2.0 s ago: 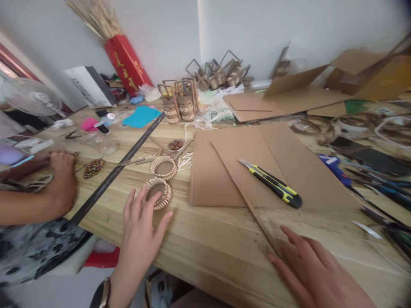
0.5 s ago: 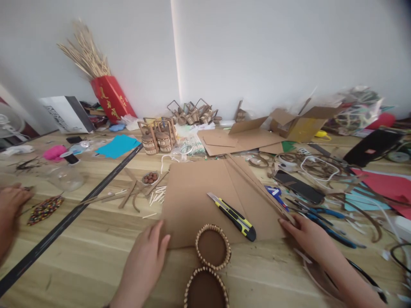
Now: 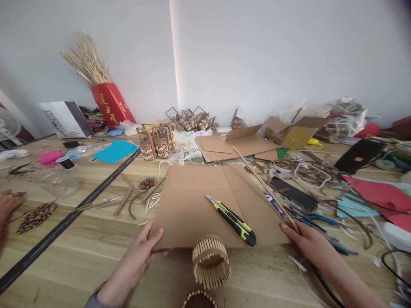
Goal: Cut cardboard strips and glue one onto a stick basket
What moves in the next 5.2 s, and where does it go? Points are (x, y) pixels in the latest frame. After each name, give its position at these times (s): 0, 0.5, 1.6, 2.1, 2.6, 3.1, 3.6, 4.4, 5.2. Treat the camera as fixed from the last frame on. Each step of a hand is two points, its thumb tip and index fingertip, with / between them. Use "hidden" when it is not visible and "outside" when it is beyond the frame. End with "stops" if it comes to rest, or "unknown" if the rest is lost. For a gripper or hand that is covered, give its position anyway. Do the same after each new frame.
long narrow cardboard strip: (265, 187) (286, 164) (256, 202) (250, 203) (245, 204) (247, 202) (245, 203) (247, 203) (217, 234)
yellow and black utility knife: (233, 221) (232, 203) (219, 140) (214, 149) (217, 149) stops
large flat cardboard sheet: (215, 204) (215, 186) (209, 140) (205, 146) stops
round stick basket: (199, 301) (199, 301) (199, 301) (199, 301) (199, 301) (199, 301) (199, 301) (199, 301) outside
round stick basket: (211, 262) (211, 262) (211, 262) (211, 262) (211, 262) (211, 262) (211, 262) (211, 262) (220, 259)
thin cardboard ring: hidden hidden hidden hidden hidden hidden (212, 171) (209, 178) (124, 224)
left hand: (167, 225)/(166, 218) (160, 211)/(159, 202) (182, 140)/(184, 141) (206, 154)/(207, 156) (213, 155)/(212, 155) (220, 163)/(218, 160) (211, 161)/(211, 159) (210, 191)/(211, 196) (181, 297)/(190, 270)
right hand: (279, 223)/(280, 230) (284, 202)/(283, 210) (264, 247)/(263, 261) (261, 246)/(263, 265) (261, 246)/(260, 263) (262, 246)/(260, 261) (260, 245)/(260, 261) (260, 248)/(258, 258) (228, 261)/(227, 238)

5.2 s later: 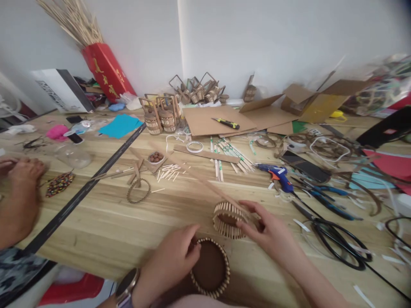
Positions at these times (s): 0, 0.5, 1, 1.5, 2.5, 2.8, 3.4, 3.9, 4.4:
long narrow cardboard strip: (228, 200) (233, 161) (265, 152) (254, 154) (283, 143) (262, 154) (230, 167) (201, 165) (196, 164)
round stick basket: (209, 267) (204, 197) (205, 195) (204, 197) (204, 194) (205, 193) (206, 200) (206, 201) (205, 197)
round stick basket: (231, 220) (240, 200) (241, 187) stops
left hand: (196, 246)/(202, 228) (192, 191)/(195, 186) (206, 206)/(207, 211) (203, 211)/(209, 201) (204, 206)/(211, 197) (204, 205)/(210, 201) (207, 212)/(213, 214) (208, 214)/(213, 216) (215, 225)/(218, 230)
right hand: (239, 221)/(237, 204) (247, 189)/(251, 200) (258, 196)/(253, 206) (248, 198)/(239, 200) (239, 204)/(232, 201) (236, 204)/(231, 200) (227, 215)/(232, 216) (224, 214)/(223, 214) (212, 231)/(216, 236)

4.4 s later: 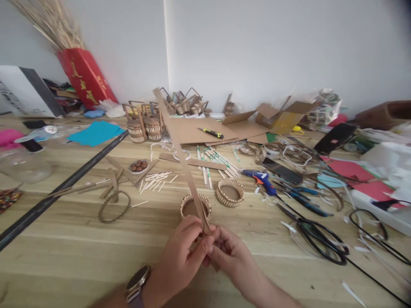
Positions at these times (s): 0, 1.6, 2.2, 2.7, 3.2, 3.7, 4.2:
long narrow cardboard strip: (185, 169) (191, 184) (188, 183) (186, 183) (198, 207) stops
yellow and black utility knife: (212, 133) (212, 133) (214, 132) (226, 130) (252, 209) (219, 232) (221, 230)
left hand: (210, 236)/(212, 242) (197, 223)/(200, 216) unknown
right hand: (206, 243)/(209, 250) (222, 156)/(223, 152) (213, 138)/(215, 134) (226, 143)/(227, 141) (234, 219)/(236, 213) (222, 243)/(217, 221) (221, 244)/(217, 221)

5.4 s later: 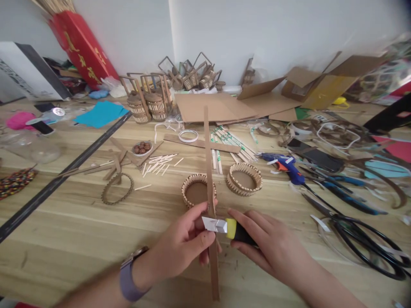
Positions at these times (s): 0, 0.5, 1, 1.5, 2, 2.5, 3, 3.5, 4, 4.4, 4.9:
long narrow cardboard strip: (211, 198) (214, 203) (214, 204) (216, 205) (223, 208) (220, 208) (223, 210) (216, 214) (218, 212) (219, 210) (221, 209)
yellow and black utility knife: (235, 230) (238, 226) (239, 224) (244, 221) (256, 208) (243, 225) (246, 223) (235, 231) (241, 225) (256, 208) (242, 230)
left hand: (219, 231)/(219, 205) (221, 232)/(223, 206) (221, 232)/(225, 205) (221, 235)/(230, 213) (224, 251)/(237, 219) (224, 252)/(228, 226) (224, 250)/(229, 225) (222, 230)/(224, 233) (220, 231)/(226, 228) (219, 233)/(225, 240) (222, 236)/(230, 235)
right hand: (235, 240)/(227, 214) (238, 236)/(231, 210) (241, 231)/(234, 207) (243, 226)/(236, 204) (252, 212)/(245, 193) (243, 234)/(234, 210) (246, 230)/(239, 207) (236, 238)/(229, 214) (241, 231)/(234, 207) (252, 215)/(245, 194) (239, 237)/(232, 212)

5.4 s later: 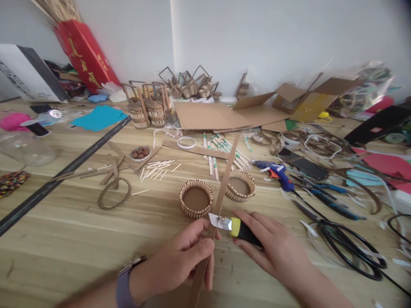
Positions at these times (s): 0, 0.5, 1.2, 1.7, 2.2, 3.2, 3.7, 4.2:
yellow and black utility knife: (239, 228) (236, 231) (259, 209) (243, 225) (245, 219) (288, 206) (313, 231) (313, 231)
right hand: (238, 236)/(232, 213) (237, 240)/(231, 216) (253, 215)/(248, 197) (241, 230)/(235, 209) (245, 222)/(239, 204) (279, 199)/(279, 199) unknown

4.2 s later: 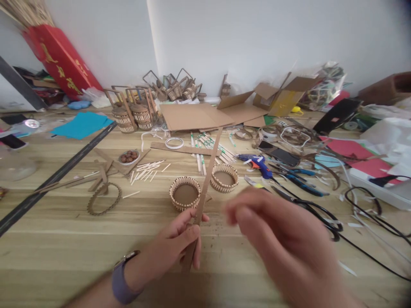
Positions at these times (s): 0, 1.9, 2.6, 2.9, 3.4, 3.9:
yellow and black utility knife: (258, 186) (268, 195) (224, 217) (222, 224) (225, 227) (233, 217)

